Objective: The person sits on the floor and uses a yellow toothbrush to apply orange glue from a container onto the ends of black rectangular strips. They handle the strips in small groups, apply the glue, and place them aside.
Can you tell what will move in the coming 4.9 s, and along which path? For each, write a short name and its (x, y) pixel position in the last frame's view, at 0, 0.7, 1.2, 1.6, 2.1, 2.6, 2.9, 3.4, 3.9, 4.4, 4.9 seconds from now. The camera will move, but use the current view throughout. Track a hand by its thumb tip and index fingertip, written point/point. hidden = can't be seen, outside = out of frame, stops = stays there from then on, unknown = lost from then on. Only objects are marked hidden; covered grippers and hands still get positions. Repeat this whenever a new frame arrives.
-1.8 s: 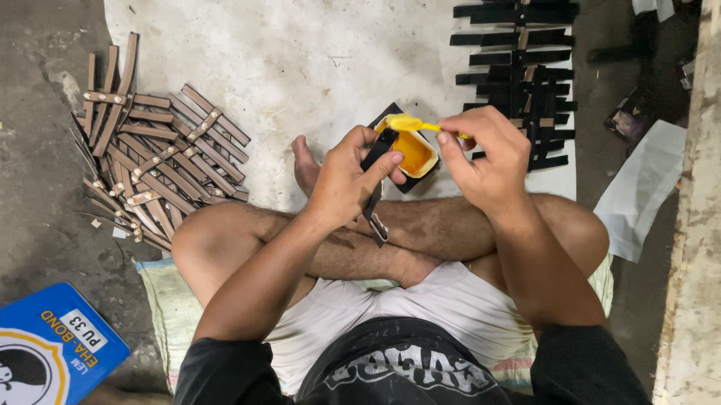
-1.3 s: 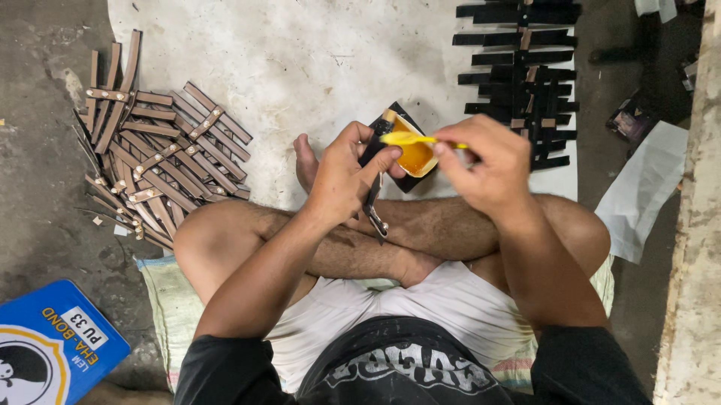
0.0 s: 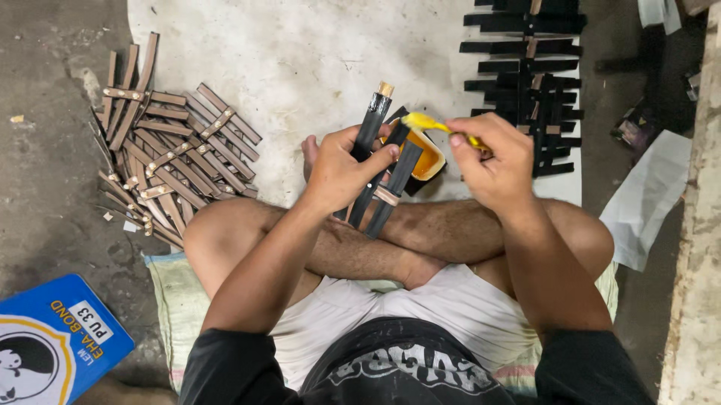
yellow toothbrush: (448, 129) (488, 144) (493, 129) (466, 101) (457, 101) (431, 139) (461, 110) (442, 100) (455, 94) (431, 105) (426, 120)
three-strip black and tan strap piece: (377, 174) (411, 192) (403, 122) (378, 126) (372, 128) (375, 104) (401, 78) (363, 51) (341, 38) (352, 49) (349, 45)
left hand: (394, 151)/(392, 136) (424, 166)/(425, 150) (426, 114)/(420, 97) (400, 116)/(381, 83) (399, 116)/(382, 76) (381, 72)/(371, 55) (414, 114)/(419, 105) (387, 81)/(383, 78) (369, 69)/(366, 53) (378, 78)/(374, 64) (378, 74)/(372, 56)
right hand: (456, 133)/(452, 121) (473, 150)/(469, 141) (469, 131)/(465, 125) (471, 112)/(468, 99) (462, 101)/(459, 89) (410, 151)/(418, 145) (427, 125)/(435, 118) (445, 101)/(454, 93) (452, 94)/(459, 88) (431, 111)/(435, 101) (430, 125)/(435, 115)

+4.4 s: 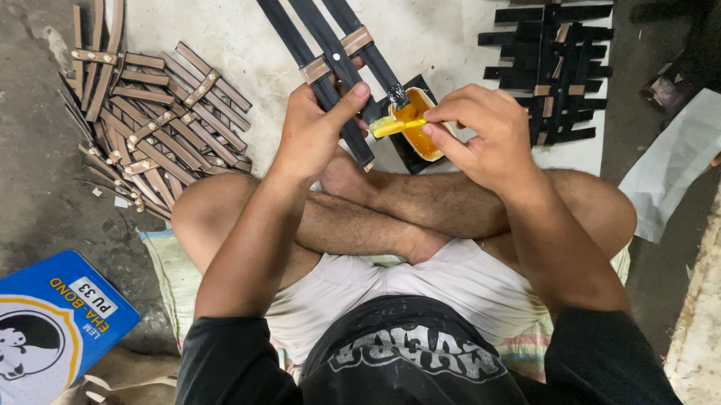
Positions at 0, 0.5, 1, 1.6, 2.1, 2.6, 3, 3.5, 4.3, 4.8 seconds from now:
yellow toothbrush: (426, 120) (420, 138) (447, 139) (534, 51) outside outside (505, 43) (508, 48) (495, 94) (462, 93)
three-strip black and tan strap piece: (333, 52) (329, 49) (317, 47) (446, 59) outside outside hidden hidden hidden hidden
three-strip black and tan strap piece: hidden hidden hidden hidden hidden hidden hidden (121, 123) (433, 113) (376, 112)
left hand: (364, 88)/(361, 65) (363, 86)/(359, 56) (356, 83)/(353, 52) (410, 138)/(399, 91) (385, 127)/(372, 84) (148, 98)/(102, 64) (160, 123)/(141, 123) (69, 116)/(45, 67) (407, 125)/(400, 119) (342, 61)/(356, 49)
right hand: (426, 126)/(431, 117) (425, 143)/(430, 132) (450, 149)/(453, 131) (491, 58)/(495, 49) unknown

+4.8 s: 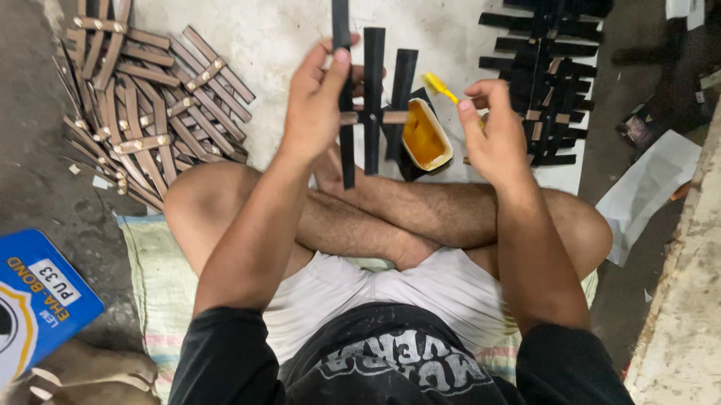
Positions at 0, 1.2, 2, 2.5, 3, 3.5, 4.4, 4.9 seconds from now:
yellow toothbrush: (455, 100) (463, 117) (467, 145) (499, 162) (458, 128) (457, 120) (456, 137) (468, 124)
three-strip black and tan strap piece: (373, 107) (390, 171) (385, 177) (351, 108) (379, 176) (382, 176) (377, 166) (383, 165)
left hand: (346, 53)/(360, 44) (405, 120)/(412, 95) (351, 86)/(408, 120) (360, 86)/(355, 79) (405, 138)/(404, 124) (404, 139)/(405, 125) (410, 150)/(384, 115) (409, 142)/(388, 111)
right hand: (463, 108)/(469, 97) (468, 123)/(469, 111) (452, 146)/(451, 140) (485, 159)/(482, 153) (465, 134)/(465, 125) (465, 129)/(463, 118) (458, 140)/(462, 129) (463, 137)/(466, 129)

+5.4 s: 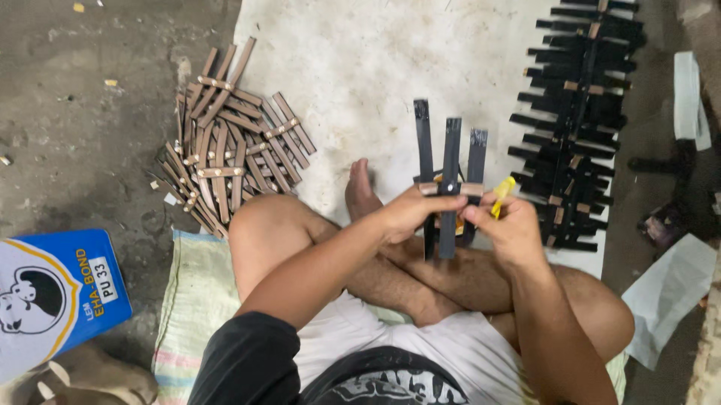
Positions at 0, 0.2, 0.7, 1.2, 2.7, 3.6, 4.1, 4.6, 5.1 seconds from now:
yellow toothbrush: (500, 199) (505, 184) (511, 231) (497, 225) (476, 226) (491, 218) (496, 224) (555, 183) (490, 218)
three-strip black and tan strap piece: (451, 183) (420, 163) (396, 148) (412, 157) (409, 151) (415, 126) (414, 124) (474, 190) (395, 125)
left hand: (462, 192)/(475, 186) (437, 176)/(437, 178) (419, 162)/(416, 137) (433, 175)/(423, 149) (422, 176)/(423, 159) (429, 182)/(416, 142) (429, 177)/(415, 140) (466, 234)/(463, 204) (440, 173)/(424, 155)
right hand: (473, 208)/(480, 199) (505, 195)/(511, 188) (493, 226)/(492, 221) (500, 228)/(503, 220) (479, 229)/(481, 222) (487, 222)/(493, 214) (493, 227)/(498, 216) (510, 191)/(518, 175) (492, 222)/(497, 216)

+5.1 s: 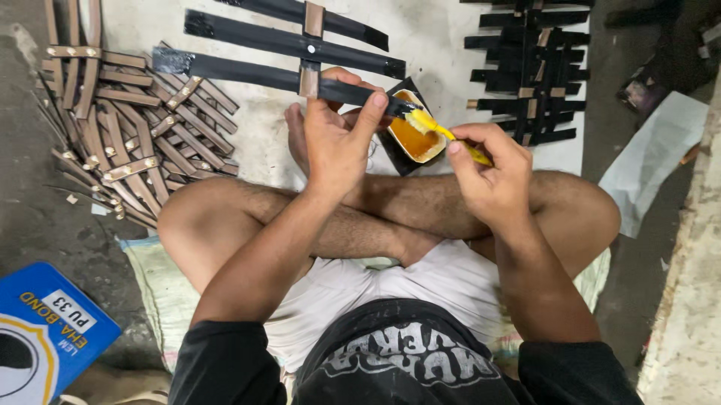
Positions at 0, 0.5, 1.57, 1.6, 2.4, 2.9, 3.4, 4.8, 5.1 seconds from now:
yellow toothbrush: (451, 136) (441, 138) hidden hidden hidden (425, 108) (436, 105) (463, 113) (450, 112)
three-strip black and tan strap piece: (185, 92) (185, 92) (185, 92) (185, 92) (185, 92) (179, 94) (192, 99) (375, 139) (370, 142)
left hand: (379, 99)/(355, 79) (377, 106)/(358, 86) (399, 152)/(385, 97) (395, 150)/(382, 96) (316, 111)/(290, 55) (188, 126)/(163, 90) (190, 119)/(184, 77) (394, 132)/(386, 116) (393, 134)/(385, 108)

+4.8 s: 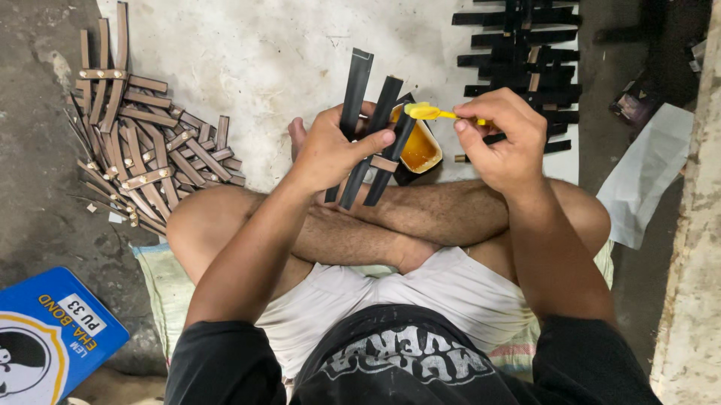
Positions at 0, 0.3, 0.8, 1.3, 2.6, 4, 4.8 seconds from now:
yellow toothbrush: (453, 116) (441, 116) (445, 109) (462, 135) (496, 94) (439, 101) (418, 104)
three-strip black and tan strap piece: (371, 144) (365, 146) (360, 154) (365, 134) (359, 114) (361, 161) (364, 182)
left hand: (388, 136)/(381, 122) (387, 137)/(379, 114) (385, 142)/(378, 115) (380, 104)/(380, 93) (366, 85)/(369, 64) (363, 130)/(364, 120) (375, 135)/(374, 111)
right hand: (462, 120)/(464, 110) (447, 118)/(447, 109) (452, 117)/(451, 107) (434, 138)/(434, 132) (497, 96)/(496, 85) (444, 105)/(448, 99) (423, 110)/(425, 105)

